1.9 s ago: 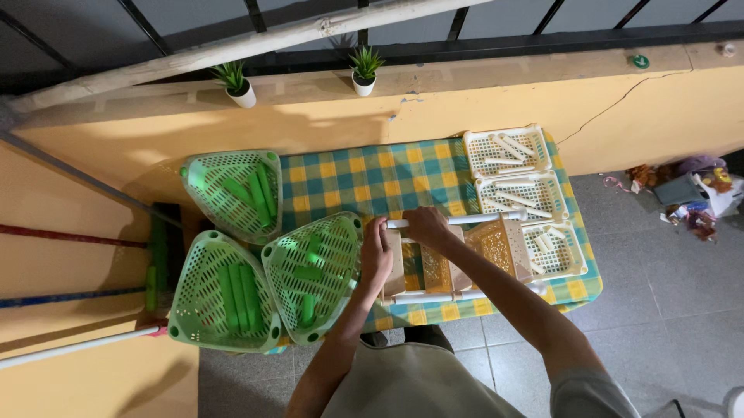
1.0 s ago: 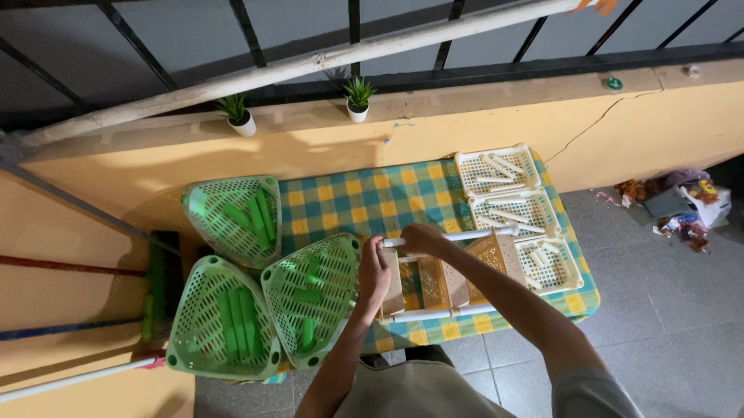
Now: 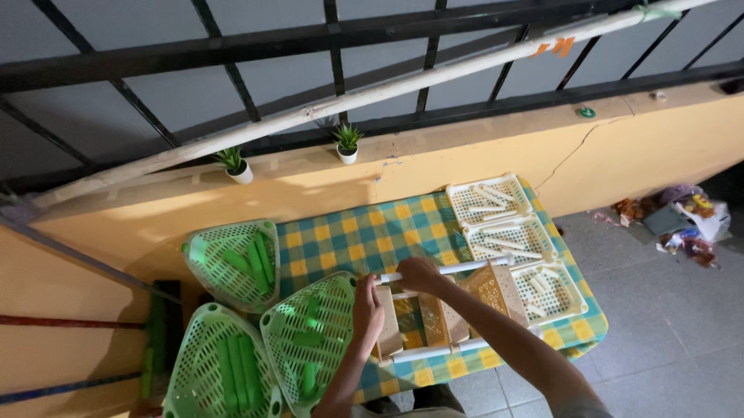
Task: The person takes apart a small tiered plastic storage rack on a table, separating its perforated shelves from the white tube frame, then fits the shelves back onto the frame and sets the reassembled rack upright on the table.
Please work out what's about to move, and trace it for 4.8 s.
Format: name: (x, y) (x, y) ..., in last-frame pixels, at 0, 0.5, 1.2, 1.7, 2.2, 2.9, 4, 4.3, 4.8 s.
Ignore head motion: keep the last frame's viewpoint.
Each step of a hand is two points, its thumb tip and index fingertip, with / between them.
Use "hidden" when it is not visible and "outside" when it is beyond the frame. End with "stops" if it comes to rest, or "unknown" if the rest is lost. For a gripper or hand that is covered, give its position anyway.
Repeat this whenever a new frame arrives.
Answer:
beige three-tier plastic rack with white tubes: (446, 313) (447, 312) (447, 316) (447, 316) (451, 342) (461, 333) (446, 288) (446, 293) (444, 300)
left hand: (374, 286)/(373, 275) (380, 286)/(376, 278) (382, 290)/(379, 284) (379, 290)/(378, 284) (375, 299)/(384, 306) (394, 295)/(394, 293) (406, 315)/(411, 312) (407, 337)/(406, 323) (404, 360)/(404, 352)
right hand: (399, 281)/(401, 281) (399, 284)/(398, 282) (399, 292)/(398, 287) (396, 290)/(396, 288) (410, 329)/(411, 323) (426, 375)/(432, 366) (453, 312)/(463, 293) (451, 330)/(464, 307) (448, 346)/(458, 328)

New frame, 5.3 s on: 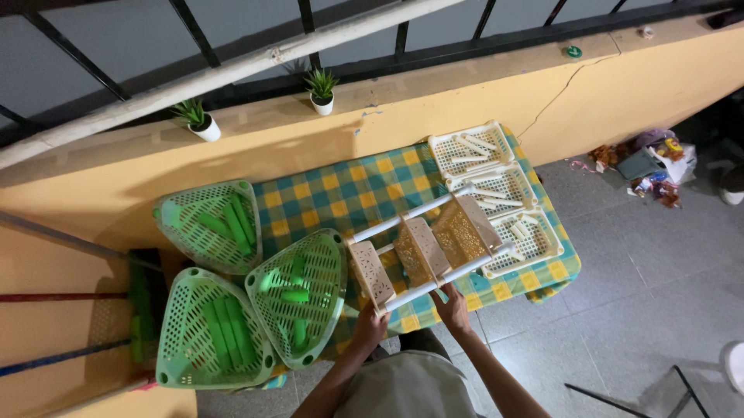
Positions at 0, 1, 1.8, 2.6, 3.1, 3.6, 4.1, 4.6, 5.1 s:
left hand: (393, 307)/(392, 296) (372, 303)/(375, 291) (383, 285)/(383, 290) stops
right hand: (429, 290)/(438, 278) (425, 313)/(419, 289) (404, 305)/(416, 301) (402, 302)/(405, 297) (403, 303)/(415, 298) (402, 300)/(404, 294) (401, 305)/(415, 300) (404, 303)/(403, 299) (400, 305)/(414, 298)

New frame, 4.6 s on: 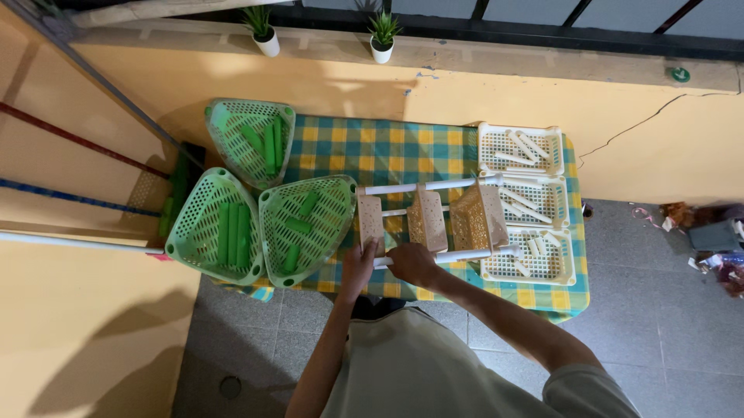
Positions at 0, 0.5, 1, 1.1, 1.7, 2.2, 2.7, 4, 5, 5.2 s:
left hand: (375, 240)/(371, 250) (375, 240)/(373, 245) (376, 241)/(372, 241) (375, 241)/(372, 244) (374, 240)/(371, 246) (375, 242)/(372, 255) (373, 240)/(371, 245) (373, 242)/(370, 242) (373, 262)/(377, 259) (373, 261)/(377, 258)
right hand: (390, 267)/(391, 264) (386, 269)/(403, 268) (393, 267)/(397, 264) (393, 267)/(396, 263) (389, 268)/(399, 266) (394, 266)/(391, 259) (387, 269)/(398, 269) (393, 269)/(393, 264) (393, 276)/(399, 272) (393, 276)/(404, 274)

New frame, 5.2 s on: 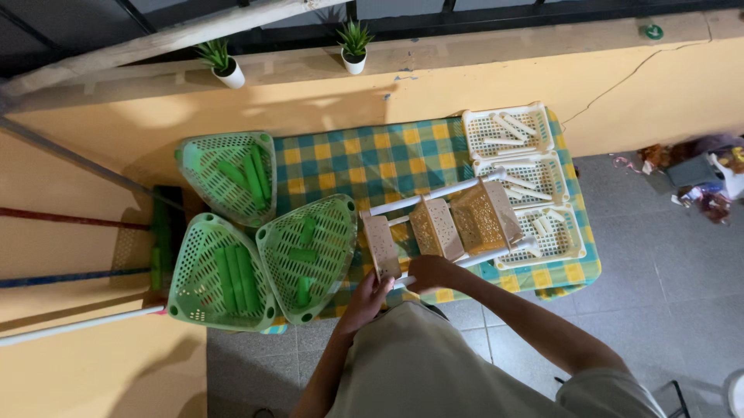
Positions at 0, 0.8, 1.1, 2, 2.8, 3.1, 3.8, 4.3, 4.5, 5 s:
left hand: (390, 280)/(392, 275) (375, 244)/(362, 231) (373, 211)/(365, 197) (372, 209)/(374, 213) stops
right hand: (411, 287)/(421, 282) (406, 285)/(405, 265) (398, 228)/(394, 201) (390, 217)/(397, 211) (389, 216)/(394, 209) (386, 220)/(400, 216) (391, 217)/(390, 207) (389, 219)/(400, 214) (386, 218)/(397, 212) (390, 214)/(387, 205)

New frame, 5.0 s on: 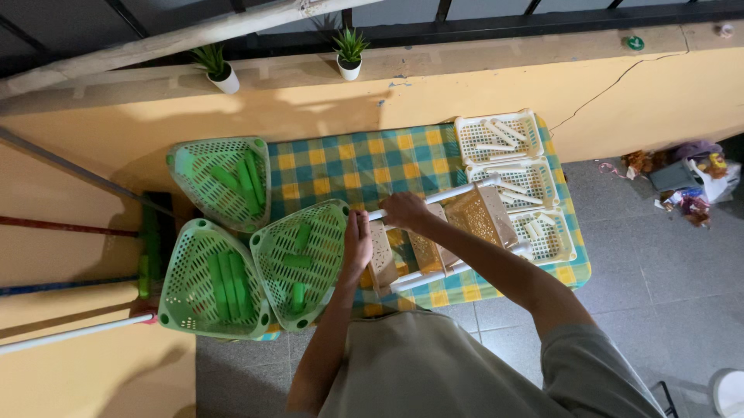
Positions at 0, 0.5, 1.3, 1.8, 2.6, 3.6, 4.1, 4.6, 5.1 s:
right hand: (384, 219)/(382, 210) (383, 223)/(394, 220) (383, 223)/(392, 218) (384, 223)/(388, 217) (383, 221)/(392, 221) (381, 223)/(392, 220) (384, 221)/(386, 215) (386, 221)/(391, 219) (385, 220)/(382, 210)

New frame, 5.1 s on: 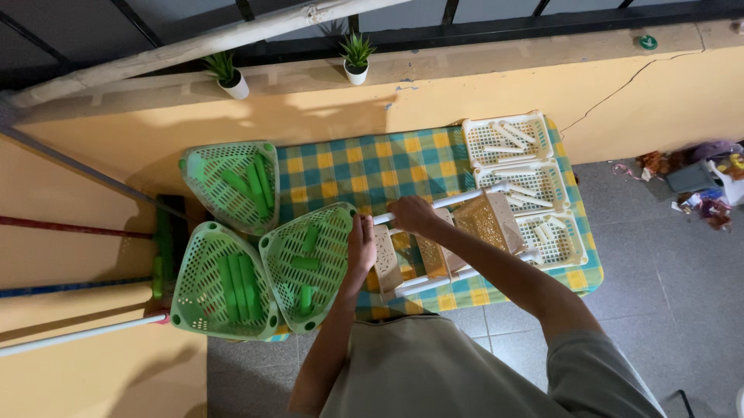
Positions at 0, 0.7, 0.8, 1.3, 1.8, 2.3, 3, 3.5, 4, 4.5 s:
left hand: (369, 218)/(369, 220) (369, 219)/(367, 221) (366, 219)/(366, 221) (376, 220)/(363, 209) (387, 289)/(384, 284) (393, 295)/(393, 281) (395, 292)/(393, 277) stops
right hand: (393, 224)/(390, 213) (394, 225)/(396, 220) (395, 222)/(396, 218) (391, 224)/(392, 199) (428, 258)/(455, 228) (438, 259)/(453, 224) stops

